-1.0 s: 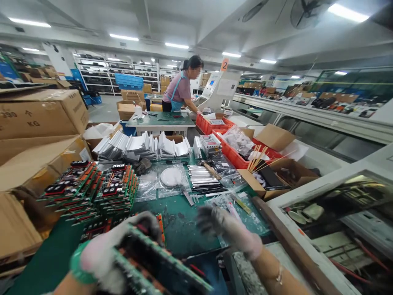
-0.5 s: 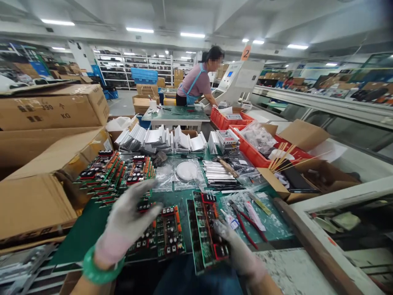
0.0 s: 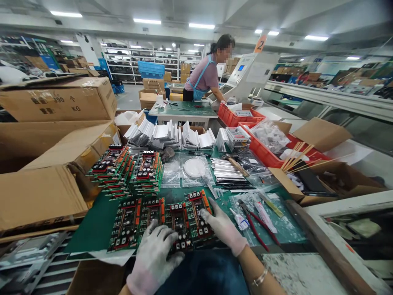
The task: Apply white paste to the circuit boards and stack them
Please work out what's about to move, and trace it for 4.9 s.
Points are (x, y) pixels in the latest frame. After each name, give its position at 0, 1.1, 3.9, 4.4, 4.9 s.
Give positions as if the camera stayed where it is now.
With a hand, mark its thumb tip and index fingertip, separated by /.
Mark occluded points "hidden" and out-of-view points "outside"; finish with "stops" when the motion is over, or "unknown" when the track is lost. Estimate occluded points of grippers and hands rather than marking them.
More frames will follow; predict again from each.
white and blue paste tube: (240, 220) (244, 216) hidden hidden (229, 229)
small stack of green circuit boards: hidden (201, 211) (208, 207) stops
green and red circuit board: (126, 225) (126, 225) (125, 230) (146, 239) (176, 249)
green and red circuit board: (177, 226) (180, 204) hidden hidden hidden
left hand: (180, 246)/(178, 237) (195, 227)/(190, 217) (125, 241)/(122, 233) (140, 225)/(140, 212) (173, 239)/(176, 228)

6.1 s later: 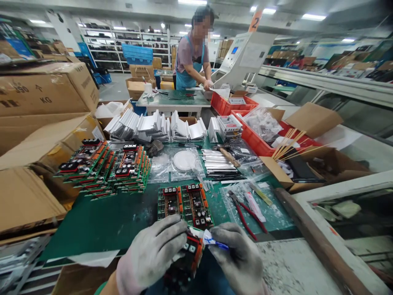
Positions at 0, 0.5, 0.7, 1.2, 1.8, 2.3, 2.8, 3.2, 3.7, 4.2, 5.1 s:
white and blue paste tube: (212, 240) (215, 210) (202, 207) (190, 208) (187, 205) (199, 206) (199, 214) (195, 211) (213, 216) (212, 244) (222, 244)
green and red circuit board: (186, 258) (180, 218) (178, 218) (177, 222) (174, 222) (179, 221) (183, 219) (183, 219) (183, 218) (183, 214) (188, 225)
left hand: (183, 250)/(189, 239) (168, 195)/(168, 191) (169, 196)/(169, 192) (183, 232)/(182, 200) (183, 232)/(178, 200) (183, 233)/(180, 203) (181, 247)/(184, 211) (182, 255)/(180, 210) (182, 252)/(182, 214) (179, 240)/(178, 230) (173, 259)/(177, 247)
right hand: (215, 242)/(213, 239) (209, 213)/(207, 204) (199, 208)/(203, 219) (188, 203)/(197, 217) (185, 201)/(191, 214) (195, 205)/(201, 216) (193, 212)/(202, 224) (190, 210)/(199, 221) (209, 211)/(213, 224) (207, 241)/(214, 256) (214, 242)/(221, 256)

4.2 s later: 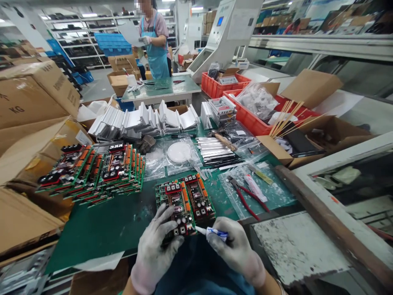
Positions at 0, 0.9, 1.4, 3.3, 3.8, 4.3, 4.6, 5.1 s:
white and blue paste tube: (214, 234) (222, 235) (201, 229) hidden hidden hidden (217, 215) (200, 238)
green and red circuit board: (178, 211) (182, 224) (181, 231) (117, 164) (112, 158) stops
green and red circuit board: (163, 195) (163, 195) (163, 195) (163, 195) (163, 195) (164, 215) (159, 236) (166, 264)
left hand: (180, 236)/(177, 226) (173, 258)/(176, 245) (171, 264)/(179, 256) (130, 190)/(130, 175) (127, 184)/(120, 173) (166, 190)/(167, 186) (163, 209)/(168, 203) (169, 253)/(176, 246)
right hand: (208, 233)/(216, 245) (213, 235)/(223, 247) (195, 227)/(205, 238) unknown

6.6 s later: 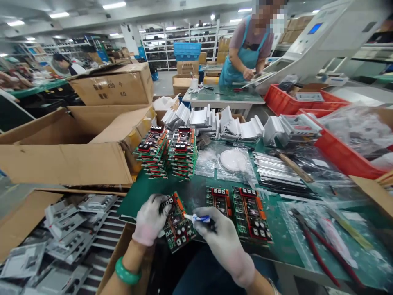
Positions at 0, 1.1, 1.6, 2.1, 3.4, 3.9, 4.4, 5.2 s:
white and blue paste tube: (200, 219) (180, 216) (184, 215) (179, 214) (187, 220) (187, 217) (204, 235) (214, 246)
green and red circuit board: (177, 222) (171, 226) (172, 226) (172, 228) (176, 222) (174, 220) (173, 218) (163, 210)
left hand: (167, 203)/(167, 201) (173, 230)/(169, 208) (173, 229)/(173, 206) (175, 229)/(173, 209) (184, 247)/(178, 217) (185, 245)/(175, 219) (179, 240)/(173, 234) (157, 230)/(157, 223)
right hand: (198, 222)/(198, 220) (187, 215)/(179, 214) (184, 215)/(181, 214) (182, 215)/(176, 213) (189, 223)/(182, 219) (187, 218)/(183, 217) (204, 237)/(199, 231) (213, 248)/(208, 248)

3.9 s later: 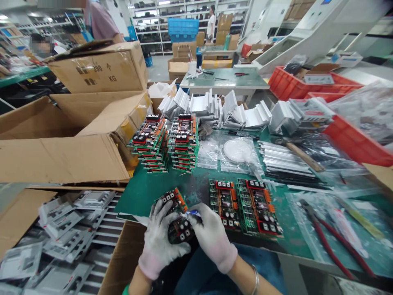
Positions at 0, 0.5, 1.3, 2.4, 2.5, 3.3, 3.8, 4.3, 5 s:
white and blue paste tube: (191, 213) (211, 233) (224, 245) (295, 243) (301, 251) (286, 261) (265, 239) (253, 251) (256, 242)
green and red circuit board: (177, 217) (176, 215) (164, 206) (149, 192) stops
green and red circuit board: (224, 205) (224, 205) (224, 205) (227, 234) (237, 253) (238, 263) (222, 241) (215, 253) (213, 248)
left hand: (190, 242)/(178, 216) (184, 238)/(177, 231) (159, 229)/(159, 221) (225, 213)/(230, 207) (236, 239)/(242, 232) (240, 248)/(244, 242) (214, 225)/(218, 218) (207, 240)/(215, 238) (205, 236)/(213, 232)
right hand: (192, 215)/(187, 214) (211, 235)/(205, 228) (222, 248)/(217, 247) (289, 240)/(281, 232) (297, 250)/(289, 243) (283, 255)/(276, 252) (259, 239)/(256, 230) (251, 250)/(240, 239) (246, 242)/(240, 235)

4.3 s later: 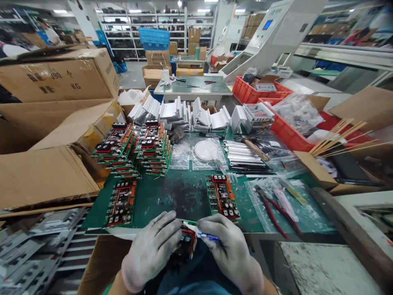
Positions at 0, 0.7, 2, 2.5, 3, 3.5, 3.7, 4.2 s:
white and blue paste tube: (206, 236) (212, 228) (183, 223) (190, 220) (182, 222) (182, 219) (181, 218) (193, 226)
green and red circuit board: (183, 247) (182, 243) (174, 233) (174, 232) (176, 234) (176, 233) stops
left hand: (173, 237)/(181, 233) (173, 233)/(179, 228) (165, 212)/(165, 208) (171, 226)/(167, 209) (180, 246)/(176, 214) (179, 243)/(173, 213) (179, 242)/(173, 213) (181, 253)/(176, 215)
right hand: (205, 235)/(197, 229) (204, 230)/(200, 226) (192, 223)/(179, 217) (187, 221)/(184, 217) (187, 223)/(174, 218) (185, 219)/(174, 215) (184, 219)/(174, 216) (192, 227)/(184, 222)

